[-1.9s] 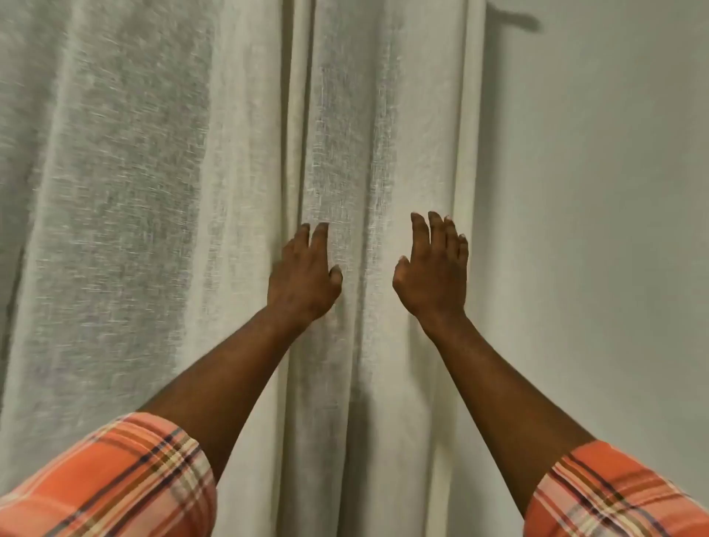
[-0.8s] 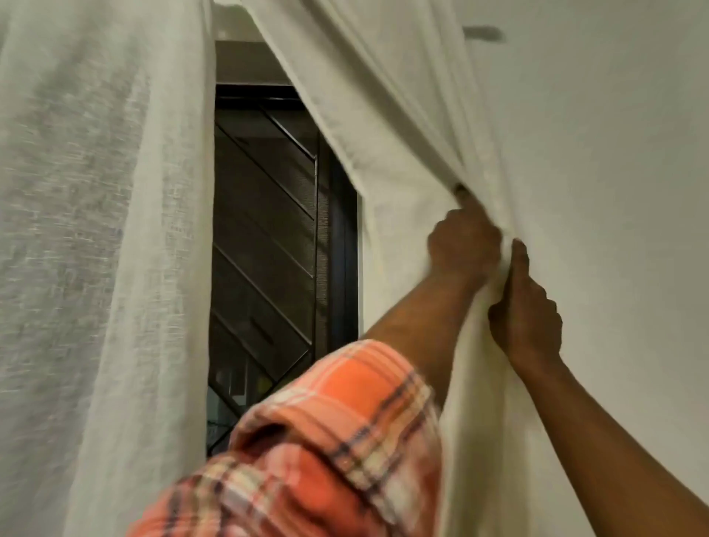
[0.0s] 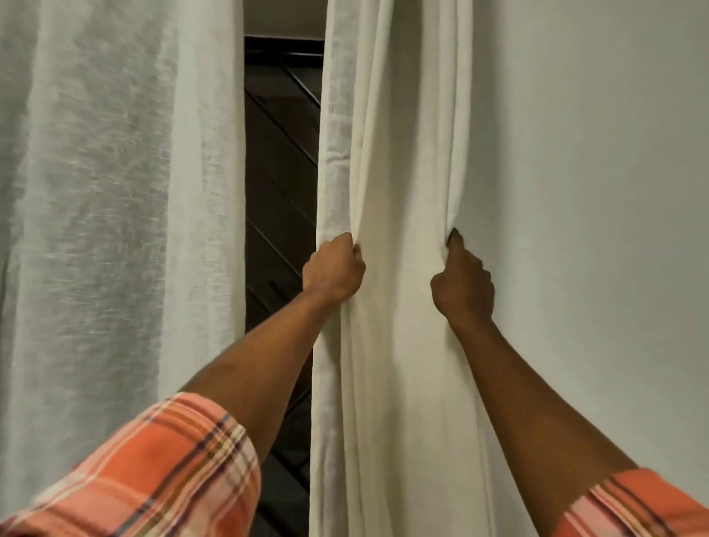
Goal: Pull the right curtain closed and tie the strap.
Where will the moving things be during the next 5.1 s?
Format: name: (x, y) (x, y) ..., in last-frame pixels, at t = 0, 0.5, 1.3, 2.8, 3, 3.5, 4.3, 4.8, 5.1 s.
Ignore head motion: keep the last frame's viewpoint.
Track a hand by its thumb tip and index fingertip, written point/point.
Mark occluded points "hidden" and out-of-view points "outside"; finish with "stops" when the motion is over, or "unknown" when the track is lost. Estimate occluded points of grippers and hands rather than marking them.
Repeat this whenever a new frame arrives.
cream linen curtain panel: (397, 255) (289, 192) (311, 224) (350, 284) (357, 292) (331, 278) (350, 312) (335, 290) (327, 297)
left hand: (355, 242)/(352, 254) (260, 226)/(265, 230) (299, 241)/(285, 184) (283, 285)/(272, 293) (310, 292)/(302, 307) (356, 333)/(350, 344) (279, 330)/(266, 288) (330, 341)/(320, 306) (337, 347)/(339, 332)
right hand: (450, 274)/(454, 230) (264, 222)/(267, 213) (324, 222)/(352, 222) (438, 290)/(447, 286) (418, 290)/(422, 291) (348, 280)/(362, 301) (434, 312)/(447, 315) (364, 306)/(370, 317) (347, 295)/(351, 314)

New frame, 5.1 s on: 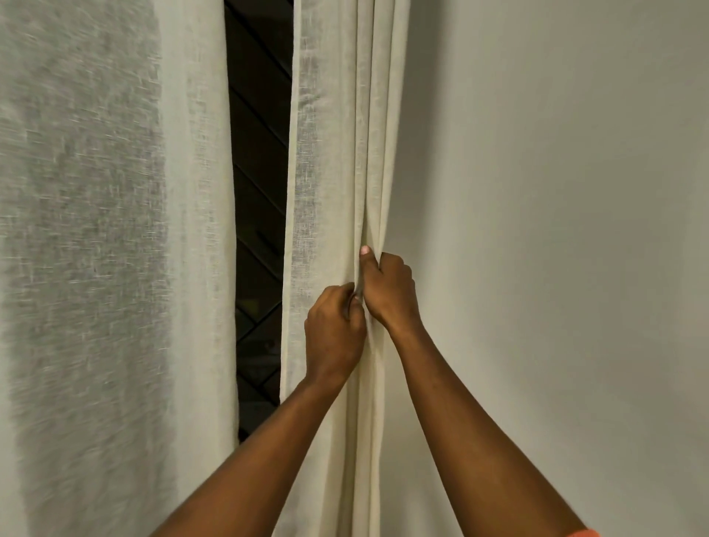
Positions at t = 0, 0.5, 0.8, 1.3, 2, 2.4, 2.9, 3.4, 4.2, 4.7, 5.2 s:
cream linen curtain panel: (341, 244) (337, 242) (349, 268) (335, 248) (339, 169) (331, 129) (364, 185) (365, 183) (352, 165) (363, 196) (357, 208)
left hand: (353, 295)/(354, 280) (360, 305)/(368, 296) (300, 291)/(298, 280) (350, 324)/(324, 287) (401, 255)/(349, 193) (401, 190)/(380, 128) (390, 95)/(369, 89) (391, 87)/(370, 89) (398, 232)/(381, 235) (390, 105)/(357, 97) (369, 156)/(360, 160)
right hand: (365, 242)/(363, 262) (348, 255)/(351, 272) (394, 271)/(396, 283) (365, 270)/(368, 279) (355, 176)/(373, 128) (349, 73)/(359, 40) (321, 27)/outside (326, 27)/(340, 18) (346, 102)/(354, 98) (332, 39)/(345, 38) (331, 117)/(335, 115)

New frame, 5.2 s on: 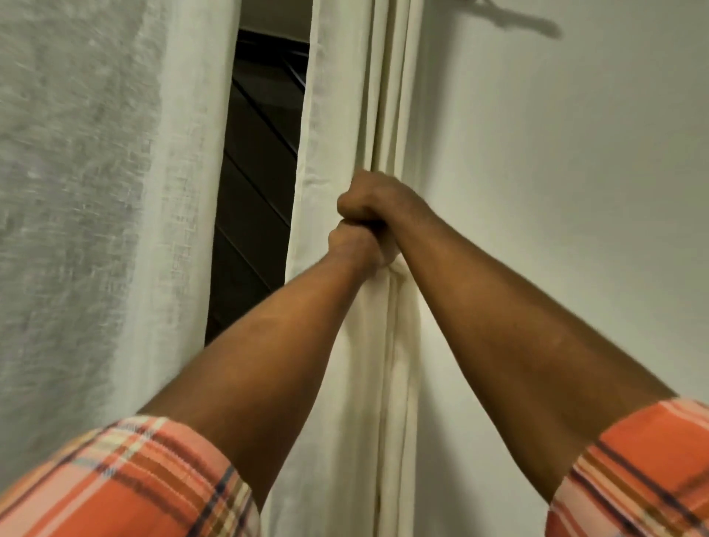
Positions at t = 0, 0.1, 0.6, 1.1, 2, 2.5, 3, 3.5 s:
cream linen curtain panel: (371, 304) (367, 360) (374, 341) (349, 330) (341, 382) (344, 391) (346, 383) (338, 479)
left hand: (388, 245)/(376, 248) (383, 296)/(370, 296) (407, 254)/(382, 250) (362, 431)/(357, 423) (373, 487)/(356, 478) (377, 526)/(353, 503) (378, 512)/(361, 513) outside
right hand: (347, 204)/(351, 201) (339, 260)/(346, 257) (349, 187)/(365, 180) (337, 407)/(344, 405) (340, 445)/(347, 463) (317, 451)/(338, 422) (307, 417)/(342, 442) outside

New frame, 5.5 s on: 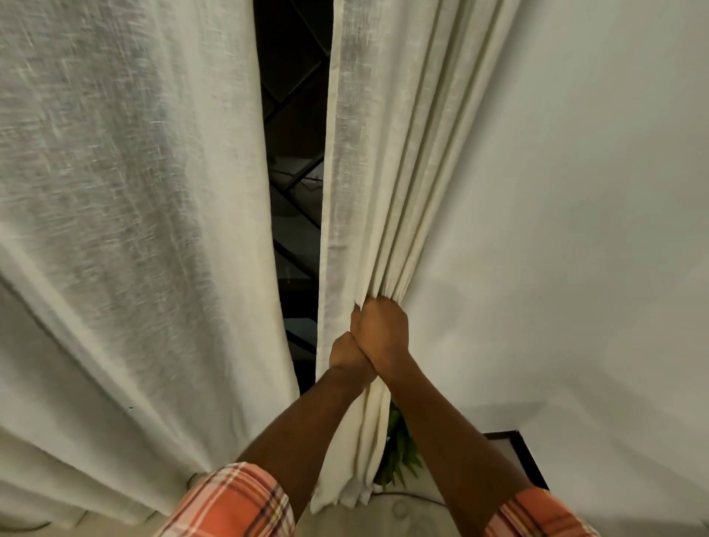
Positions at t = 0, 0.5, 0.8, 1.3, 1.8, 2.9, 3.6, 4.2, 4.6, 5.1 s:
cream linen curtain panel: (371, 233) (389, 224) (383, 197) (382, 177) (421, 173) (427, 170) (429, 170) (420, 166) (408, 165) (410, 167)
cream fabric tieback strap: hidden hidden hidden hidden hidden hidden (353, 322) (392, 312) (424, 304) (430, 271)
right hand: (359, 303)/(363, 311) (379, 317)/(376, 318) unknown

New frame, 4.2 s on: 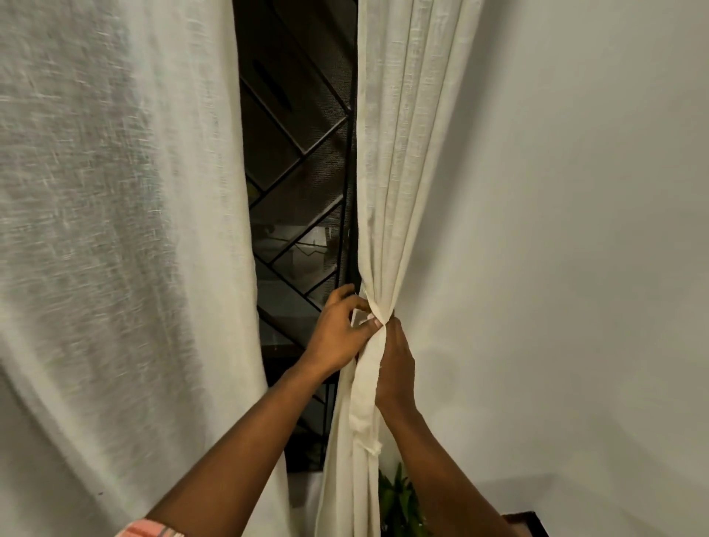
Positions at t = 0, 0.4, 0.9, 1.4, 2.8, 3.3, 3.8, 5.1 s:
cream linen curtain panel: (385, 238) (373, 238) (375, 240) (392, 239) (406, 241) (373, 237) (376, 238) (377, 250)
cream fabric tieback strap: (367, 376) (396, 367) (399, 334) (392, 328) (350, 318) (385, 328) (360, 316) (367, 324)
left hand: (380, 321)/(376, 311) (387, 329)/(355, 302) (388, 324)/(387, 315) (370, 325)/(391, 335) (340, 319)/(342, 317) (360, 340)/(368, 311) (371, 352)/(376, 328) (372, 330)/(375, 314)
right hand: (365, 334)/(377, 316) (359, 374)/(363, 326) (384, 340)/(389, 335) (420, 314)/(414, 321) (378, 307)/(399, 287) (376, 324)/(383, 314) (358, 330)/(371, 318) (386, 299)/(384, 297)

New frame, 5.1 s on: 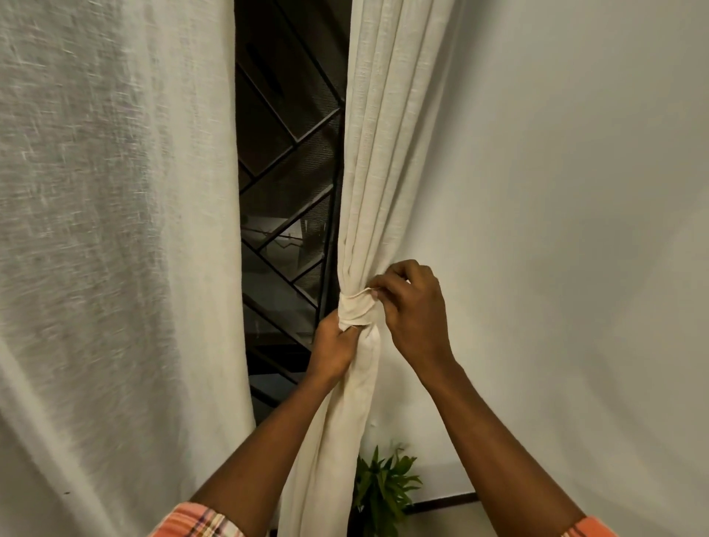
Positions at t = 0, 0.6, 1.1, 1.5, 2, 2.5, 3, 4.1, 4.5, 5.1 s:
cream linen curtain panel: (368, 238) (366, 234) (369, 234) (370, 235) (380, 236) (368, 237) (380, 245) (371, 256) (364, 261) (367, 346)
cream fabric tieback strap: (358, 308) (361, 307) (359, 306) (363, 310) (372, 315) (361, 315) (370, 325) (372, 298) stops
left hand: (361, 314)/(365, 299) (372, 311)/(366, 303) (375, 314)/(367, 305) (381, 316)/(366, 306) (385, 322)/(369, 310) (374, 324)/(357, 314) (384, 337)/(361, 305) (376, 401)/(339, 355) (338, 374)/(338, 361) (341, 385)/(338, 374)
right hand: (378, 284)/(376, 282) (373, 280)/(375, 277) (384, 294)/(372, 292) (382, 301)/(375, 297) (395, 312)/(385, 313) (379, 305)/(372, 307) (385, 331)/(370, 333) (371, 339)/(372, 342) (357, 349)/(360, 346) (382, 379)/(380, 374)

